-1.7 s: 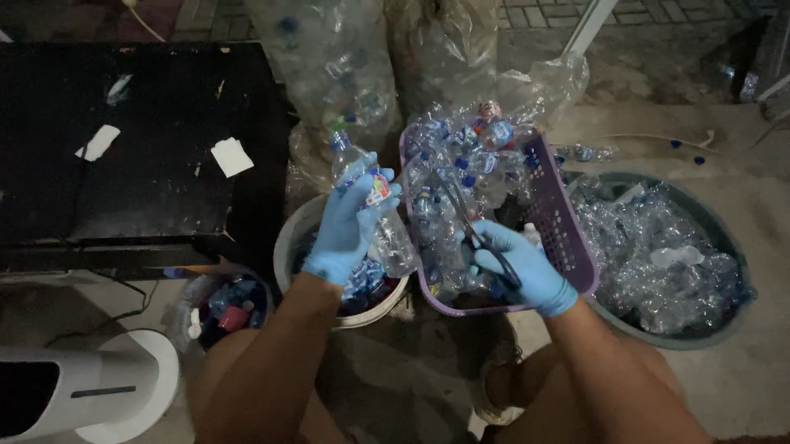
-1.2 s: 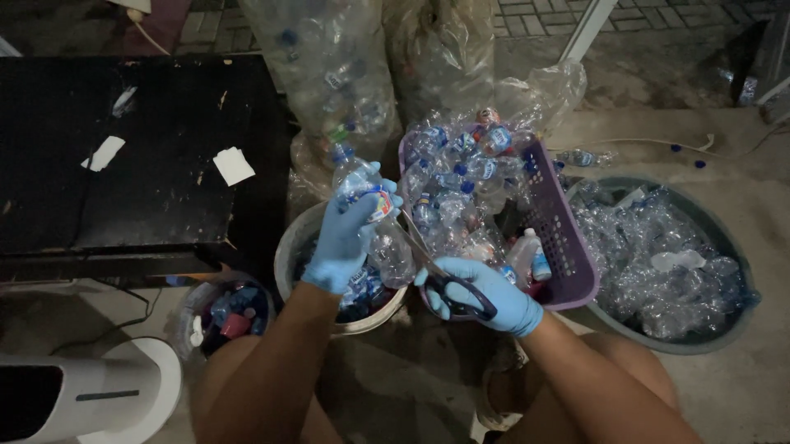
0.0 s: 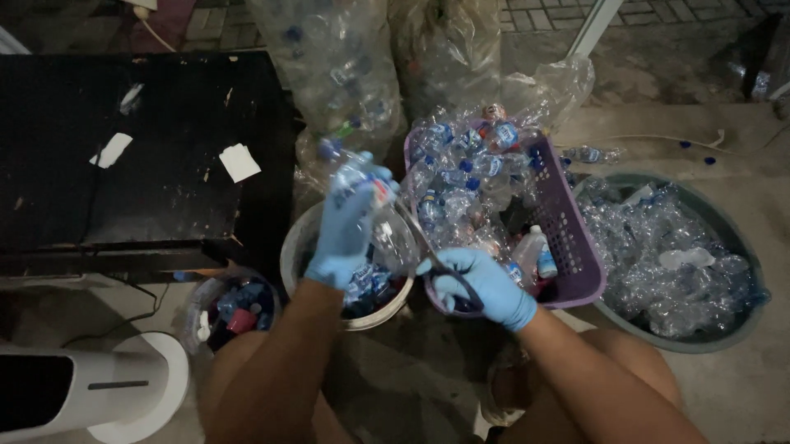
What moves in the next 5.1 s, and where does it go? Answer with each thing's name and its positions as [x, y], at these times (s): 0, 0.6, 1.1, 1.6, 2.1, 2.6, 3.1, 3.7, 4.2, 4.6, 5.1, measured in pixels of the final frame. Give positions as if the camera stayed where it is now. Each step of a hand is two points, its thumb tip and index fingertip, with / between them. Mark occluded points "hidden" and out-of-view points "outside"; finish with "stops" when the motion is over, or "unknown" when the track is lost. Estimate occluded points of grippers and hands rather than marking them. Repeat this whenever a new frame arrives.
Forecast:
clear plastic bottle with blue neck and colorful label: [373, 207] [349, 197] [352, 199] [354, 205] [389, 218] [434, 230] stops
black-handled scissors: [434, 261] [451, 276] [449, 282] [448, 289] [452, 291] hidden hidden hidden hidden hidden hidden
colorful bottle label: [378, 191] [355, 185] [359, 189] [363, 195] [393, 201] [428, 215] [428, 213] [418, 208] [408, 210] stops
left hand: [373, 185]/[364, 153] [348, 175]/[339, 161] [354, 179]/[340, 164] [358, 183]/[346, 166] [389, 201]/[379, 174] [437, 237]/[402, 210] [432, 227]/[421, 231] [405, 211]/[391, 208] [400, 212]/[394, 214] [402, 205]/[395, 207] [399, 207]/[391, 203]
right hand: [434, 282]/[428, 271] [469, 285]/[474, 283] [463, 295]/[469, 289] [459, 311]/[466, 296] [450, 254]/[443, 231] [419, 268]/[463, 188] [415, 270]/[461, 193] [426, 265]/[459, 191] [440, 258]/[460, 191] [445, 248]/[451, 198] [428, 261]/[454, 195]

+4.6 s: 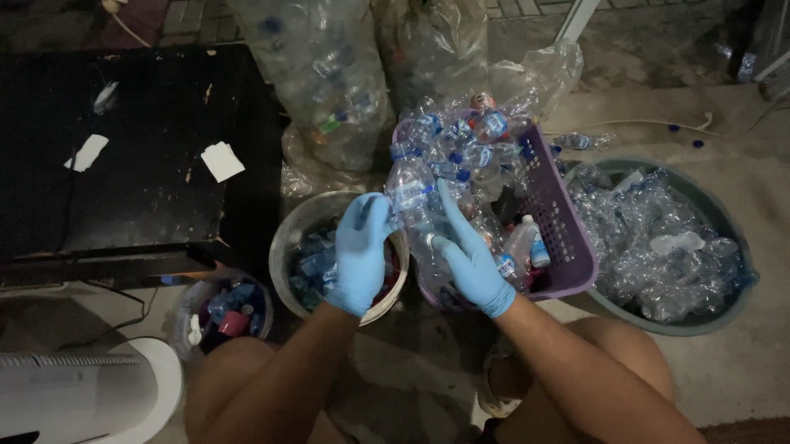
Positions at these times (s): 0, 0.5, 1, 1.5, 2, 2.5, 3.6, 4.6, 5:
colorful bottle label: [402, 201] [397, 199] [403, 201] [409, 208] [407, 209] [400, 208] [402, 214] [400, 221] [391, 213]
left hand: [390, 196]/[383, 198] [387, 197]/[379, 194] [398, 203]/[394, 193] [397, 200]/[401, 192] [394, 206]/[392, 199] [393, 204]/[391, 194] [405, 212]/[399, 208] [404, 213]/[397, 206] [384, 211]/[384, 197]
right hand: [436, 239]/[440, 187] [418, 252]/[443, 184] [435, 251]/[441, 190] [444, 253]/[435, 195] [453, 254]/[423, 198] [451, 240]/[418, 204] [422, 257]/[441, 189] [418, 259]/[437, 194] [427, 259]/[428, 202]

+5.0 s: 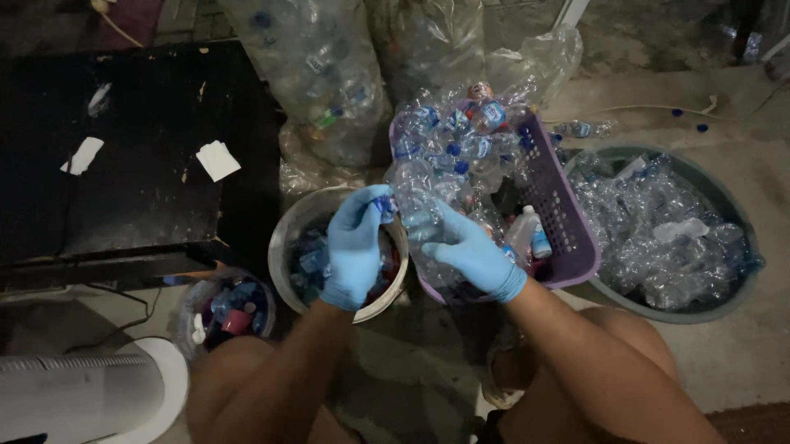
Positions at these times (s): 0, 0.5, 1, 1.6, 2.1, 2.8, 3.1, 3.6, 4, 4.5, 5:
clear plastic bottle with blue neck and colorful label: [422, 217] [450, 202] [422, 204] [392, 264] [387, 239] [387, 228] [383, 254] [378, 242] [385, 250] [379, 255] [450, 167]
colorful bottle label: [385, 207] [344, 204] [339, 242] hidden hidden hidden hidden hidden hidden hidden hidden
left hand: [378, 206]/[378, 192] [345, 203]/[345, 199] [349, 244]/[340, 240] [355, 212]/[399, 182] [376, 193]/[392, 192] [401, 187]/[393, 184] [342, 194]/[379, 180] [377, 196]/[372, 204] [384, 214]/[380, 219] [372, 218]/[376, 224] [373, 200]/[375, 190]
right hand: [422, 254]/[423, 196] [452, 203]/[464, 159] [412, 234]/[436, 176] [431, 279]/[370, 284] [380, 266]/[374, 266] [386, 252]/[397, 245] [407, 248]/[379, 282] [373, 266]/[382, 261] [387, 272]/[392, 271] [390, 276]/[394, 273] [458, 202]/[465, 200]

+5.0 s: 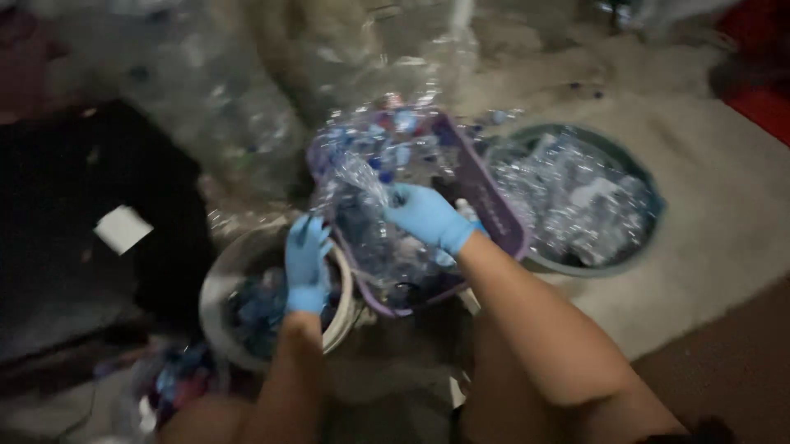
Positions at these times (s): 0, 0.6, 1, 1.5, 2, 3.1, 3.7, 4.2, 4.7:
clear plastic bottle with blue neck and colorful label: [364, 181] [570, 134] [603, 182] [635, 187] [626, 164] hidden hidden hidden hidden
small clear bottle with blue Aqua label: [444, 257] [444, 257] [444, 257] [444, 257] [444, 257] [444, 257] [362, 205] [289, 295] [312, 319]
left hand: [304, 228]/[306, 216] [353, 262]/[327, 243] [356, 262]/[327, 243] [357, 267]/[317, 248] [361, 265]/[322, 248] [358, 259]/[316, 244] [347, 254]/[324, 241] [313, 306]/[296, 263] [347, 326]/[336, 304]
right hand: [379, 214]/[388, 209] [561, 153]/[556, 158] [598, 183]/[591, 190] [625, 195]/[638, 184] [613, 164]/[634, 160] [408, 231]/[416, 220] [366, 150]/[380, 122] [365, 279]/[352, 281] [358, 383]/[363, 341]

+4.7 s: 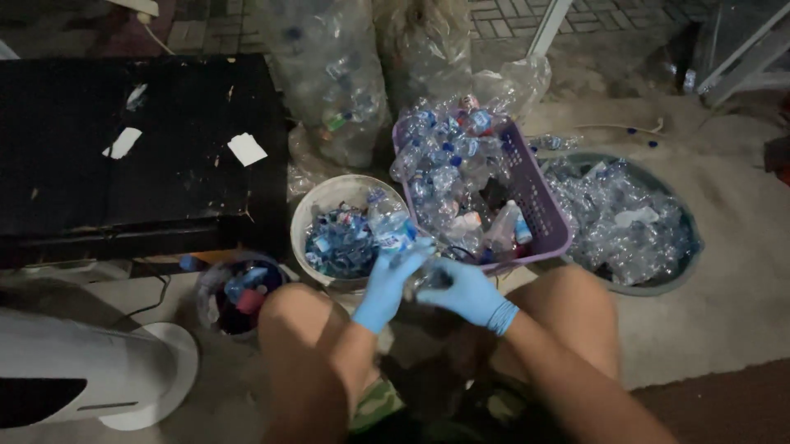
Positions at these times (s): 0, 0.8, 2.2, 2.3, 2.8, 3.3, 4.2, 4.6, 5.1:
black-handled scissors: hidden [439, 251] [420, 279] [417, 280] [415, 278] [434, 274] [440, 263] [440, 261] hidden
small clear bottle with blue Aqua label: [397, 242] [390, 246] [382, 245] [382, 244] [386, 243] [382, 248] [387, 250] [383, 253] [413, 231]
left hand: [426, 251]/[417, 237] [391, 238]/[400, 248] [386, 247]/[384, 246] [387, 247]/[385, 246] [392, 247]/[389, 246] [376, 245]/[395, 253] [385, 251]/[388, 251] [387, 255]/[389, 255] [409, 251]/[403, 238]
right hand: [422, 300]/[429, 272] [449, 265]/[451, 255] [424, 280]/[423, 294] [420, 281]/[419, 293] [419, 282]/[416, 292] [432, 278]/[430, 271] [445, 280]/[452, 267] [444, 267]/[448, 260] [410, 276]/[426, 241]

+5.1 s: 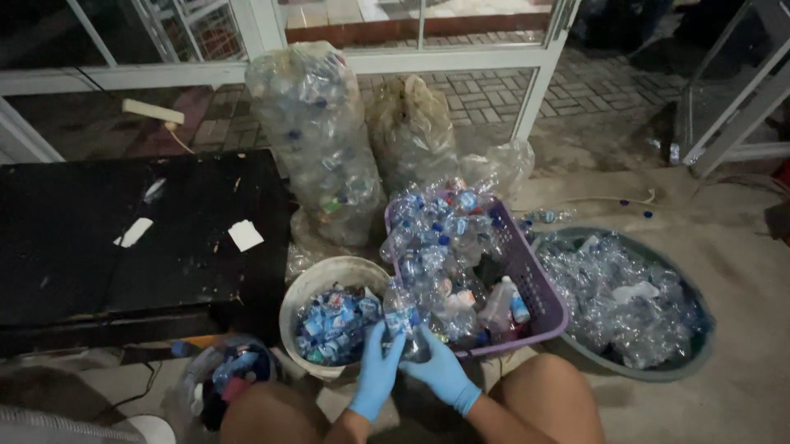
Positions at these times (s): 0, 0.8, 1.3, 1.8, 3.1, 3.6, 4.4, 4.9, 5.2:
small clear bottle with blue Aqua label: [404, 319] [403, 321] [403, 327] [399, 328] [407, 326] [403, 329] [403, 338] stops
left hand: [402, 341]/[396, 327] [395, 332]/[389, 327] [391, 331]/[389, 328] [391, 330]/[381, 324] [392, 332]/[387, 322] [381, 330]/[378, 321] [378, 326]/[373, 321] stops
right hand: [404, 368]/[420, 327] [408, 346]/[413, 315] [407, 347]/[410, 321] [400, 355]/[410, 322] [417, 351]/[421, 320] [420, 349]/[422, 318] [416, 349]/[413, 323] [406, 357]/[410, 328] [404, 357]/[404, 331]

